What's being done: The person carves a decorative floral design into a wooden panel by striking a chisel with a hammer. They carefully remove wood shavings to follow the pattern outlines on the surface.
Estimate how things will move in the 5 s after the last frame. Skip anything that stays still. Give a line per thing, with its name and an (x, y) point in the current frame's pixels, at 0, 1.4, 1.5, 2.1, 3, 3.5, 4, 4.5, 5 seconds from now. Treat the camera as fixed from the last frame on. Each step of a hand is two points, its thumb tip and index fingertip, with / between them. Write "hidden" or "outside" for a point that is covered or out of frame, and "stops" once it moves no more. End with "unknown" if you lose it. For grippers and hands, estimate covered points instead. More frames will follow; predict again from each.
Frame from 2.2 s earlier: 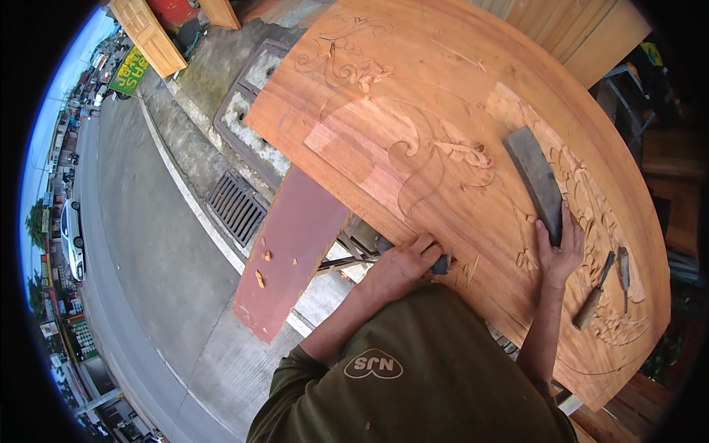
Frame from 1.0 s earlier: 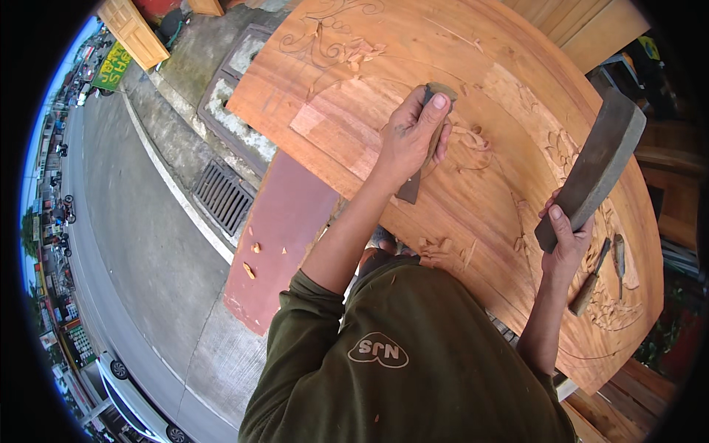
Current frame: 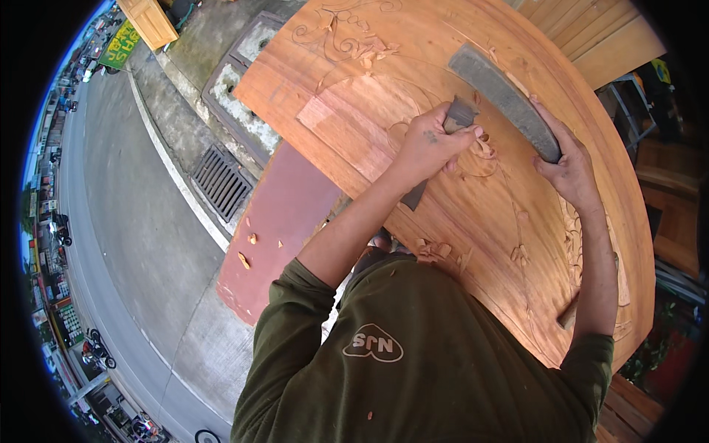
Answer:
dark wooden block mallet: (508, 99) (608, 133) (616, 131) (540, 116) (561, 152) (620, 123) (558, 109) (504, 118) (507, 135)
wide chisel with black-taped wooden handle: (439, 153) (439, 149) (440, 149) (458, 169) (423, 145) (439, 149) (446, 155) (438, 159) (421, 167)
left hand: (481, 129)/(471, 126) (479, 114)/(468, 118) (481, 116)/(470, 120) (502, 153)/(492, 151) (479, 130)/(463, 134) (488, 133)/(473, 133) (494, 146)/(487, 141) (486, 146)/(478, 139) (474, 150)/(466, 151)
right hand: (538, 150)/(546, 96) (574, 180)/(603, 151) (579, 179)/(608, 150) (538, 184)/(562, 132) (538, 204)/(569, 162) (578, 159)/(603, 136) (528, 166)/(552, 120) (517, 179)/(532, 124) (512, 193)/(531, 140)

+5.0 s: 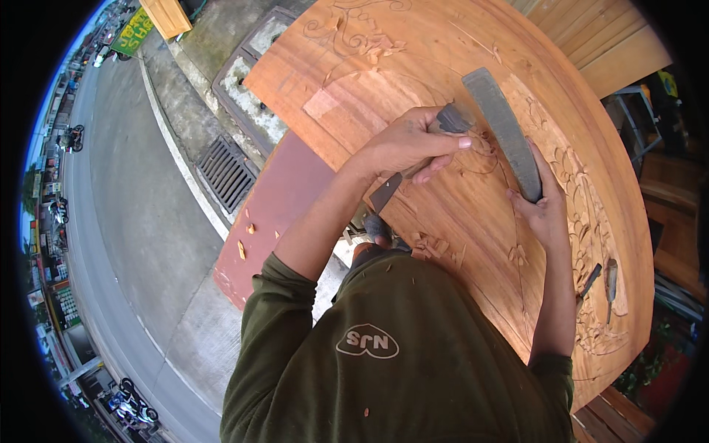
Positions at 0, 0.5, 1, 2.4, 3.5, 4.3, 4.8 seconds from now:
dark wooden block mallet: (506, 133) (558, 160) (558, 159) (324, 115) (219, 187) (197, 219) (254, 268)
wide chisel with black-taped wooden handle: (419, 158) (392, 227) (358, 265) (325, 190) (328, 189) (334, 216) (340, 229)
left hand: (471, 143)/(463, 145) (404, 232)/(402, 211) (371, 266)/(361, 258) (321, 182)/(301, 179) (322, 180)/(302, 177) (331, 209)/(309, 210) (346, 216)/(318, 220)
right hand: (510, 191)/(530, 139) (528, 195)/(552, 171) (529, 196)/(551, 171) (297, 169)/(306, 62) (271, 162)/(238, 171) (255, 197)/(189, 191) (286, 230)/(254, 247)

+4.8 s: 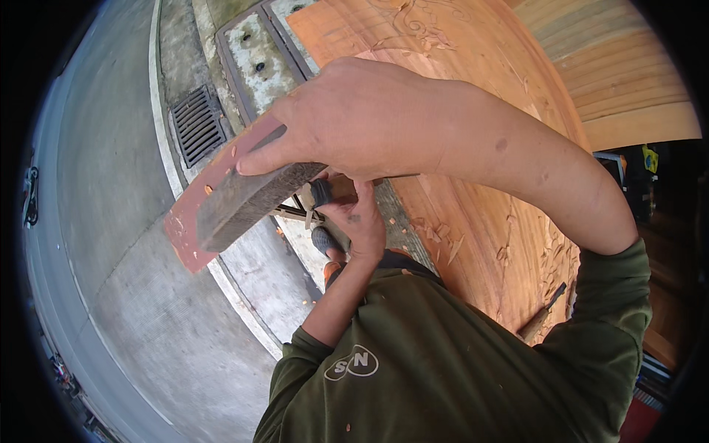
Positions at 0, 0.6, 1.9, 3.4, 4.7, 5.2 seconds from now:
dark wooden block mallet: (260, 190) (353, 90) (564, 206) (560, 204) (506, 291) (512, 309)
wide chisel with black-taped wooden handle: (349, 186) (403, 242) (397, 210) (280, 156) (253, 144) (242, 141)
left hand: (360, 174)/(327, 171) (432, 246)/(407, 222) (415, 228)/(422, 177) (304, 144)/(281, 121) (276, 128)/(261, 109) (270, 122)/(251, 104)
right hand: (323, 153)/(270, 164) (444, 124)/(398, 57) (534, 212)/(535, 209) (535, 210)/(535, 208) (481, 321)/(520, 311) (438, 365)/(469, 363)

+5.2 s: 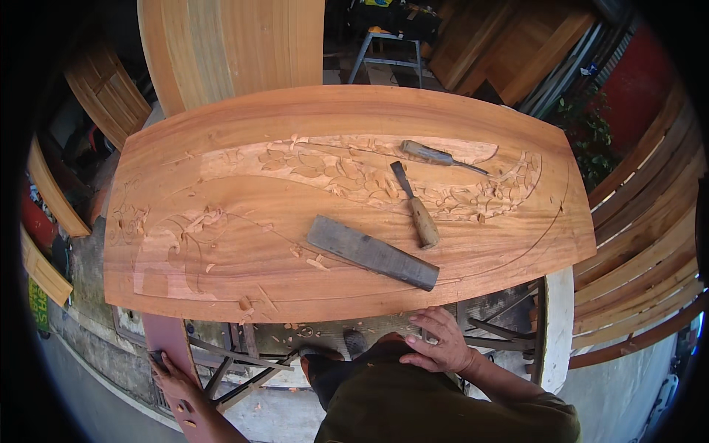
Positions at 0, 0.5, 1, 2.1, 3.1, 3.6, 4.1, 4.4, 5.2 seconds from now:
right hand: (405, 359)/(405, 334) (447, 410)/(444, 392) (433, 416)/(429, 385) (433, 379)/(425, 369) (356, 351)/(340, 339) (357, 354)/(340, 339) (358, 356)/(341, 339) (361, 358)/(342, 339) (366, 363)/(347, 340)

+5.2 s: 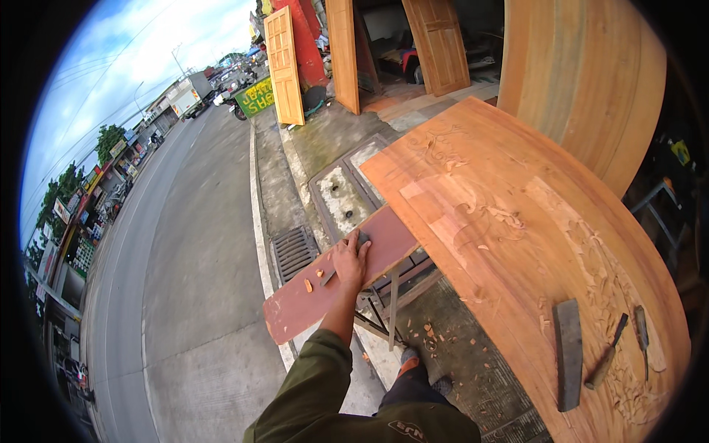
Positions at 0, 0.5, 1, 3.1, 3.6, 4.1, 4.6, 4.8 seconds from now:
dark wooden block mallet: (568, 356) (568, 356) (568, 356) (549, 304) (587, 271) (595, 164) (568, 159) (544, 175)
wide chisel with black-taped wooden handle: (346, 259) (343, 259) (341, 261) (348, 253) (482, 218) (490, 196) stops
left hand: (369, 244)/(357, 230) (367, 244)/(355, 231) (357, 247)/(346, 232) (360, 240)/(352, 239) (515, 217)/(502, 194) (514, 189)/(503, 177) stops
right hand: (466, 407)/(479, 383) (462, 421)/(478, 395) (505, 437)/(542, 418) (542, 334)/(575, 309) (568, 294)/(581, 294) (580, 186)/(589, 177) (549, 185)/(559, 174) (547, 205)/(553, 183)

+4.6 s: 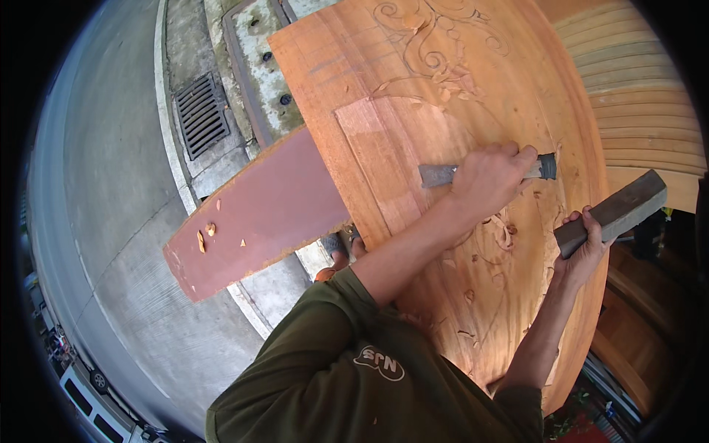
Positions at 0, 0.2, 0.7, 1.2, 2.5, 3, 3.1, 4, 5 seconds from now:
dark wooden block mallet: (612, 215) (572, 187) (611, 200) (551, 189) (603, 191) (539, 181) (556, 185) (594, 201) (578, 192)
wide chisel with black-taped wooden handle: (490, 172) (488, 170) (484, 164) (480, 162) (470, 160) (466, 160) (468, 163) (464, 164) (453, 165)
left hand: (525, 183)/(522, 163) (524, 181)/(521, 160) (523, 174)/(514, 155) (524, 171)/(512, 151) (518, 168)/(503, 150) (514, 169)/(499, 150) (512, 171)/(497, 151) (508, 176)/(495, 156) (498, 178)/(488, 155)
right hand: (571, 215)/(588, 206) (552, 226)/(574, 205) (570, 206)/(591, 191) (543, 213)/(562, 197) (562, 200)/(587, 180) (532, 211)/(561, 177) (538, 215)/(566, 178) (546, 208)/(570, 183) (541, 216)/(570, 189)

